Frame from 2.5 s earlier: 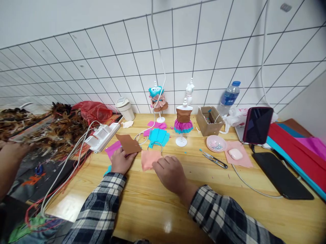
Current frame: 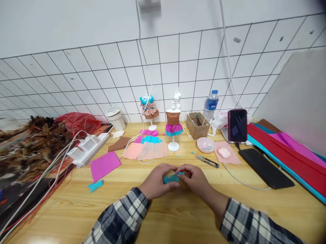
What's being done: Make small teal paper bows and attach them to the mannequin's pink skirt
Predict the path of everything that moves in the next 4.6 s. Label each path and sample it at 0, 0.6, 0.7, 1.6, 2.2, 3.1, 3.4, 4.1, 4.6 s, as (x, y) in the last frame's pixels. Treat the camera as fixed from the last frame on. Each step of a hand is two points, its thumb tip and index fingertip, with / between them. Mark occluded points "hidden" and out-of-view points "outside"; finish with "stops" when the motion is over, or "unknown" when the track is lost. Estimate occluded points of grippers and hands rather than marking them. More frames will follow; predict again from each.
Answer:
teal paper rectangle: (172, 178) (170, 170) (171, 168) (170, 171) (158, 165) (168, 174) (169, 172) stops
black thread snips: (207, 161) (203, 158) (204, 159) (202, 160) (179, 164) (177, 179) stops
left hand: (177, 183)/(178, 169) (175, 167)/(175, 168) (176, 168)/(175, 167) (175, 170)/(175, 165) (163, 165)/(163, 159) (174, 178)/(174, 169) (174, 178)/(174, 167) (174, 179)/(174, 167) (176, 181)/(176, 168)
right hand: (178, 175)/(177, 174) (203, 159)/(205, 155) (206, 160)/(209, 156) (204, 162)/(203, 164) (182, 161)/(177, 170) (178, 172)/(181, 188) stops

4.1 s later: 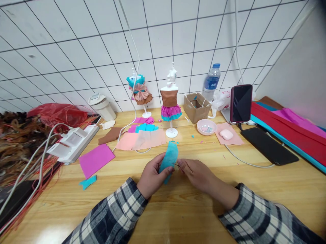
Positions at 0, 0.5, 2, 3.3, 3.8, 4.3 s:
teal paper rectangle: (169, 160) (171, 161) (174, 167) (173, 171) (159, 164) (166, 165)
black thread snips: (178, 165) (178, 166) hidden hidden (184, 151) (184, 151)
left hand: (175, 168)/(174, 154) (176, 170)/(175, 155) (177, 172)/(179, 159) (179, 174)/(181, 158) (162, 163)/(167, 160) (167, 164)/(173, 155)
right hand: (178, 160)/(181, 174) (177, 161)/(182, 174) (176, 162)/(178, 175) (175, 164)/(177, 174) (217, 126)/(216, 126) (241, 115)/(238, 111)

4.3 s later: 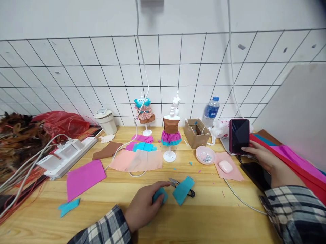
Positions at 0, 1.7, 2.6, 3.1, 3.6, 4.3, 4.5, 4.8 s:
teal paper rectangle: (160, 195) (159, 197) (158, 196) (159, 196) (160, 196) (167, 197) (169, 201) (173, 197)
teal paper strip: (183, 190) (183, 190) (190, 177) (185, 172) (186, 185) stops
black thread snips: (182, 188) (182, 188) (182, 188) (182, 188) (191, 181) (184, 174) (187, 172) (187, 174)
left hand: (162, 195)/(170, 184) (162, 192)/(167, 179) (160, 196)/(161, 172) (160, 195)/(162, 173) (159, 199)/(165, 177) (165, 208)/(165, 203) (167, 202)/(168, 204) (171, 210)/(176, 202)
right hand: (242, 147)/(239, 143) (246, 145)/(250, 140) (194, 178)/(193, 178) (196, 174)/(190, 168) (196, 179)/(195, 176) (189, 174)/(188, 171) (191, 173)/(190, 169) (189, 175)/(186, 168)

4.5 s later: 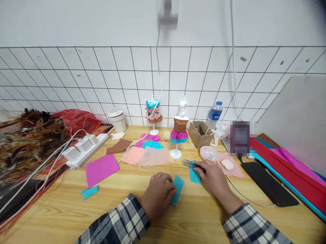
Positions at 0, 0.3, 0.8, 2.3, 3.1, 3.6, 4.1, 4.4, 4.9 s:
teal paper rectangle: (177, 190) (180, 187) (182, 184) stops
thin tape roll: (147, 163) (147, 163) (147, 163) (173, 181) (169, 180) (171, 183) (167, 183) (157, 173) (154, 166)
small white tape piece: hidden hidden hidden hidden hidden hidden (184, 189) (187, 185) (184, 182)
left hand: (175, 191)/(176, 193) (178, 198)/(183, 191) (147, 170)/(148, 170) (177, 197)/(181, 192) (174, 193)/(178, 191) (172, 191)/(175, 192) (169, 189)/(170, 194) (160, 176)/(160, 182) (161, 176)/(163, 173)
right hand: (196, 168)/(195, 165) (194, 169)/(192, 163) (183, 186)/(179, 180) (180, 190)/(182, 189) (180, 191)/(179, 192) (183, 187)/(178, 183) (183, 190)/(181, 194) (186, 185)/(183, 188) (190, 188)/(182, 167)

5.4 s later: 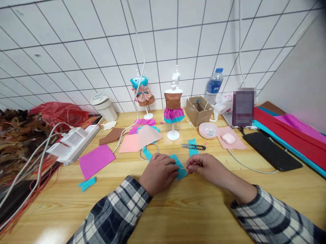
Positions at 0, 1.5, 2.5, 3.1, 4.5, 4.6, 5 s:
teal paper rectangle: (179, 167) (187, 174) (183, 174) (178, 177) stops
small white tape piece: (185, 169) (181, 170) (207, 155) (183, 178) (182, 164) (182, 166) (177, 171)
left hand: (178, 172)/(180, 171) (186, 199)/(188, 181) (178, 186)/(177, 180) (181, 178)/(180, 184) (181, 176)/(187, 168) (180, 174)/(185, 171) (177, 172)/(179, 175)
right hand: (189, 168)/(187, 171) (186, 168)/(181, 162) (209, 145)/(205, 150) (188, 176)/(185, 170) (185, 170)/(182, 170) (183, 170)/(181, 172) (181, 172)/(175, 172)

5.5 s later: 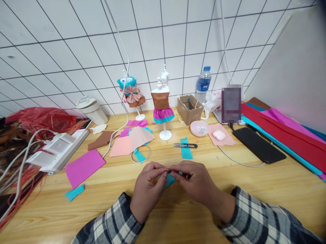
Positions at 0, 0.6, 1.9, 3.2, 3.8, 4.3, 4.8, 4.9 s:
left hand: (167, 172)/(173, 171) (172, 176)/(173, 175) (161, 167)/(160, 171) (160, 167)/(158, 172) (160, 168)/(159, 173) (159, 171)/(156, 175) (166, 179)/(164, 182) (167, 179)/(165, 182)
right hand: (173, 174)/(166, 169) (173, 171)/(174, 172) (192, 100)/(190, 99) unknown

